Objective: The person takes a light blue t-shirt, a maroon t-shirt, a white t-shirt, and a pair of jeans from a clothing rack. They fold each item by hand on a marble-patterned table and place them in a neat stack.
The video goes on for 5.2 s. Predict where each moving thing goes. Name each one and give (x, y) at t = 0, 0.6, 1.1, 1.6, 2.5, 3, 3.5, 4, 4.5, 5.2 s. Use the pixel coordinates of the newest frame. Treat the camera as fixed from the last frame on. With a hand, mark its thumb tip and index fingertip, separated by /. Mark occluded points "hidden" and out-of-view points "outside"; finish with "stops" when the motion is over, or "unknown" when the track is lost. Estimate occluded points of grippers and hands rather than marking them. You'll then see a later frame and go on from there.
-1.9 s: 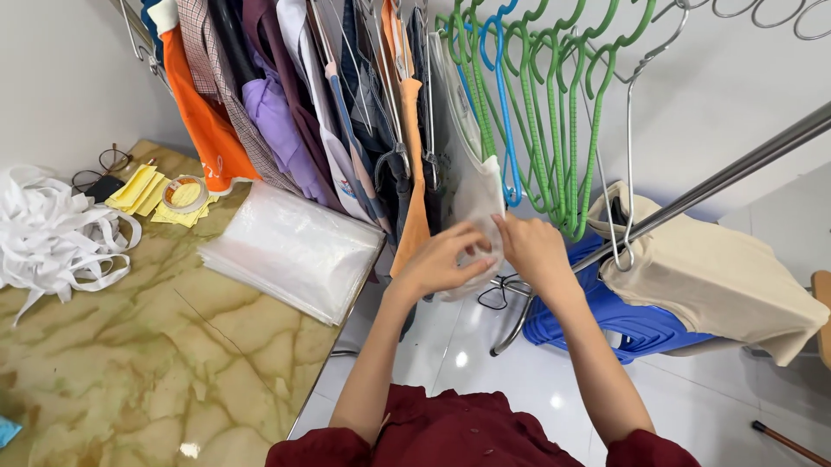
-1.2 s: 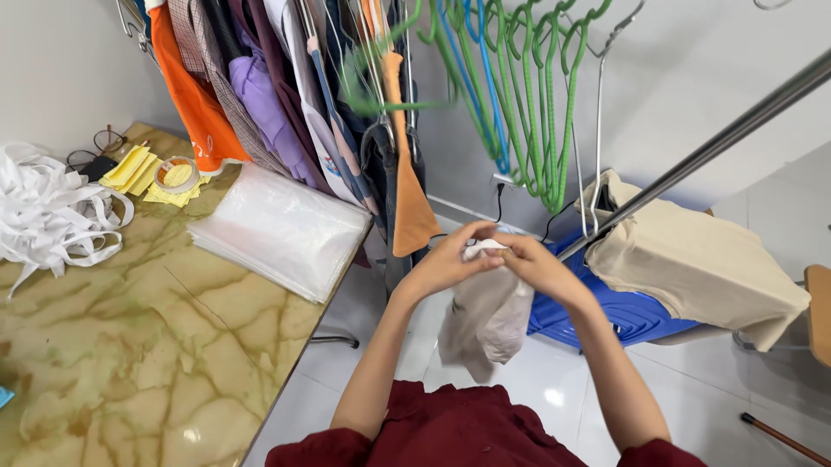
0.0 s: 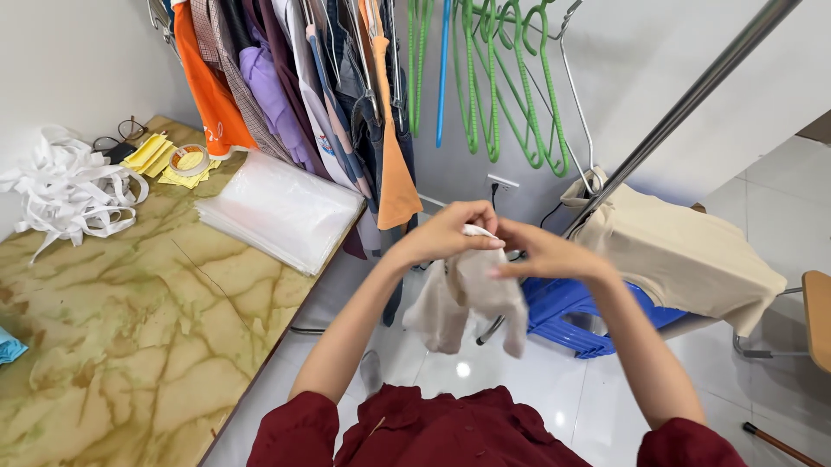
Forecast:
white t-shirt with holiday print: (467, 288) (476, 312) (472, 267) (460, 274) (455, 284) (436, 274) (463, 317) (363, 326) (265, 375) (126, 425)
left hand: (505, 246)/(497, 236) (451, 251)/(448, 246) (367, 224)/(368, 215) (377, 268)/(383, 257) (382, 222)/(384, 237) (449, 241)/(465, 252) (468, 292)/(456, 240) (349, 292)/(340, 293) (202, 396)/(197, 392) (2, 426)/(1, 425)
right hand: (488, 277)/(471, 242) (502, 259)/(492, 250) (560, 214)/(554, 210) (558, 208)/(553, 209) (536, 226)/(536, 230) (458, 249)/(448, 259) (460, 290)/(444, 271) (417, 285)/(409, 280) (317, 318)/(323, 318) (174, 323)/(173, 319)

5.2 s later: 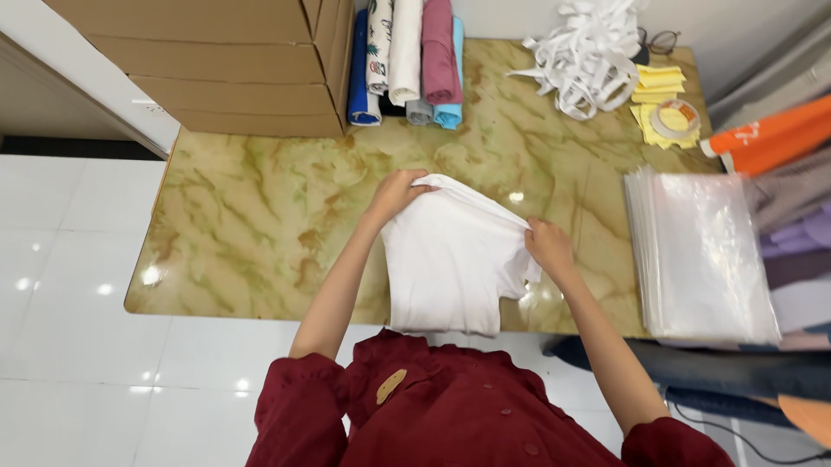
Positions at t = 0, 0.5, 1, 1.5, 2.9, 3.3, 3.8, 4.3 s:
left hand: (434, 190)/(431, 186) (437, 173)/(436, 151) (451, 214)/(446, 196) (394, 199)/(397, 199) (391, 207)/(397, 219) (456, 222)/(460, 203) (445, 235)/(454, 224) (407, 207)/(414, 191)
right hand: (530, 232)/(527, 224) (516, 197)/(538, 190) (521, 228)/(536, 231) (445, 222)/(453, 209) (490, 226)/(482, 221) (475, 227)/(474, 219) (464, 227)/(458, 202) (469, 213)/(468, 193)

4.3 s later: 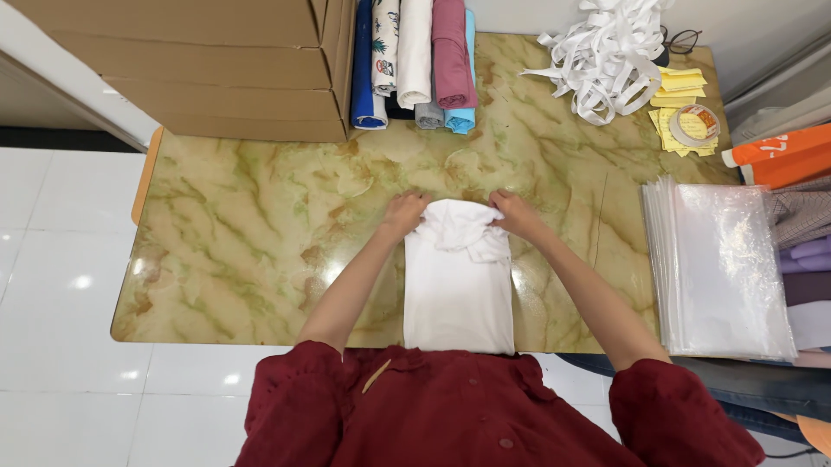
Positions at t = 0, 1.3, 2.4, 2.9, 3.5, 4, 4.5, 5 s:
left hand: (423, 218)/(430, 201) (437, 226)/(438, 205) (437, 230)/(434, 232) (439, 218)/(444, 201) (440, 231)/(438, 226) (438, 248)/(442, 225) (452, 196)/(449, 199) (463, 197)/(461, 184)
right hand: (491, 227)/(492, 207) (492, 226)/(489, 208) (484, 239)/(483, 210) (484, 230)/(487, 210) (481, 243)/(485, 226) (480, 250)/(482, 230) (477, 225)/(490, 201) (488, 221)/(491, 203)

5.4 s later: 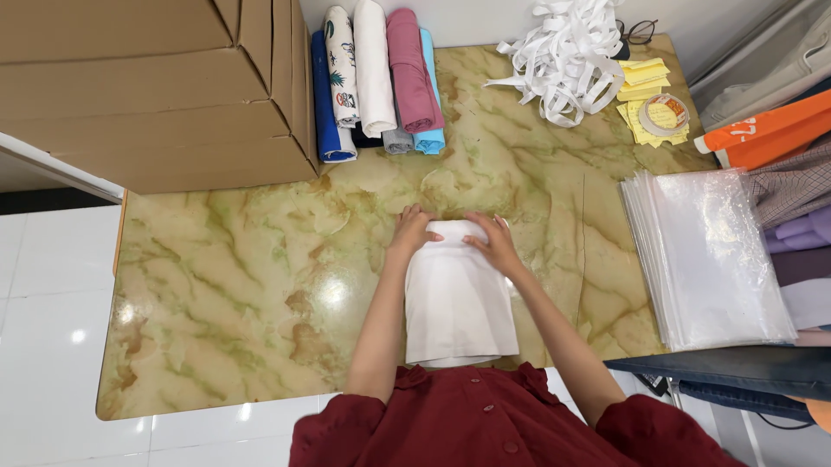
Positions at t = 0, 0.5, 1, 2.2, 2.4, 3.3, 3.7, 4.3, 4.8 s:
white t-shirt with holiday print: (458, 291) (460, 288) (457, 279) (445, 273) (442, 268) (456, 266) stops
left hand: (442, 238)/(438, 220) (432, 251)/(388, 224) (400, 249)/(387, 232) (413, 242)/(381, 202) (411, 235)/(376, 194) (439, 228)/(448, 219) (445, 251)/(445, 227) (445, 261)/(449, 233) (449, 269)/(450, 243)
right hand: (462, 239)/(464, 216) (465, 248)/(455, 221) (463, 243)/(450, 220) (458, 252)/(456, 219) (458, 241)/(455, 217) (473, 254)/(470, 223) (475, 258)/(470, 224) (473, 263)/(465, 231) (472, 269)/(462, 239)

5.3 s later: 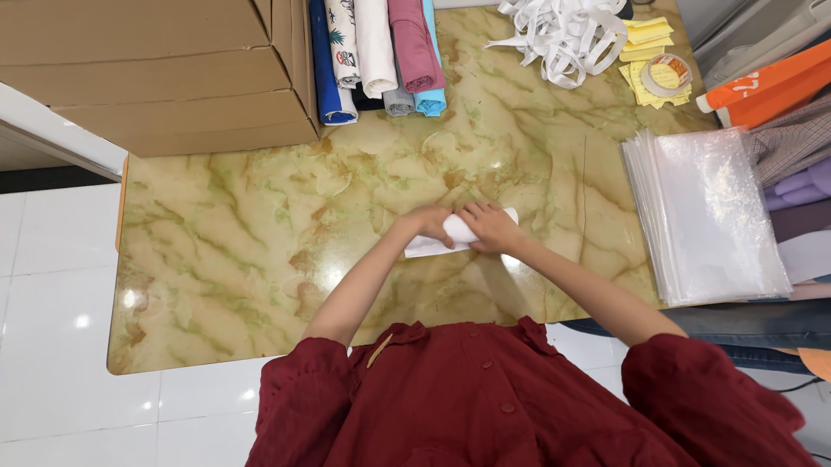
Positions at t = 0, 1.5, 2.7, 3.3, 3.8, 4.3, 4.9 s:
white t-shirt with holiday print: (460, 231) outside outside outside hidden hidden hidden
left hand: (452, 250)/(454, 220) (415, 0)/outside (454, 127)/(460, 120) (662, 146)/(667, 148) outside outside outside
right hand: (470, 242)/(458, 215) (461, 150)/(474, 117) (574, 142)/(568, 128) outside/(820, 324) outside outside outside

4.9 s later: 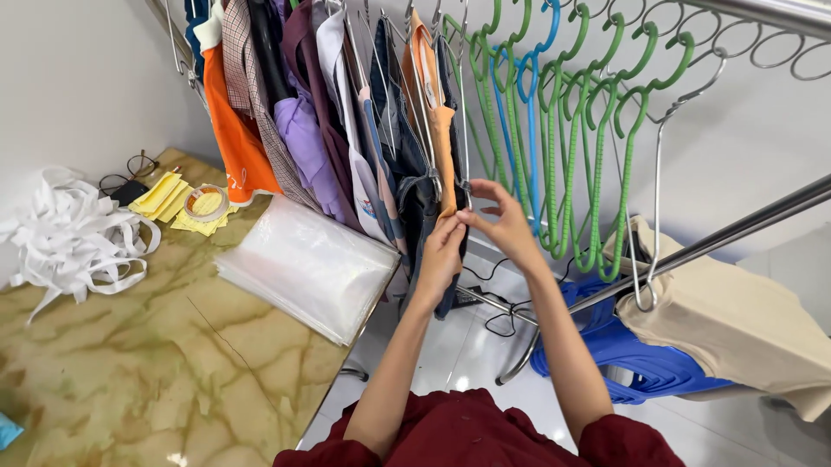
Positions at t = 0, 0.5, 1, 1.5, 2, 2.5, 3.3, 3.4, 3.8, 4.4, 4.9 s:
blue jeans with red pocket logo: (458, 175) (460, 180) (480, 213) (514, 323) (528, 311) (561, 351) (453, 368) (440, 371) (390, 414) outside outside
left hand: (464, 223)/(469, 204) (478, 228)/(450, 188) (494, 228)/(493, 246) (525, 253)/(530, 274) (559, 296)/(559, 282) (516, 355)/(509, 296) (502, 368)/(503, 376) (469, 378)/(472, 378) (381, 432)/(393, 423) outside outside
right hand: (454, 219)/(469, 180) (466, 222)/(481, 211) (492, 222)/(502, 236) (519, 274)/(524, 237) (564, 280)/(565, 287) (637, 316)/(641, 318) (516, 372)/(515, 385) (500, 376)/(501, 395) (394, 444)/(402, 436) outside/(230, 452) (121, 428)/(134, 421)

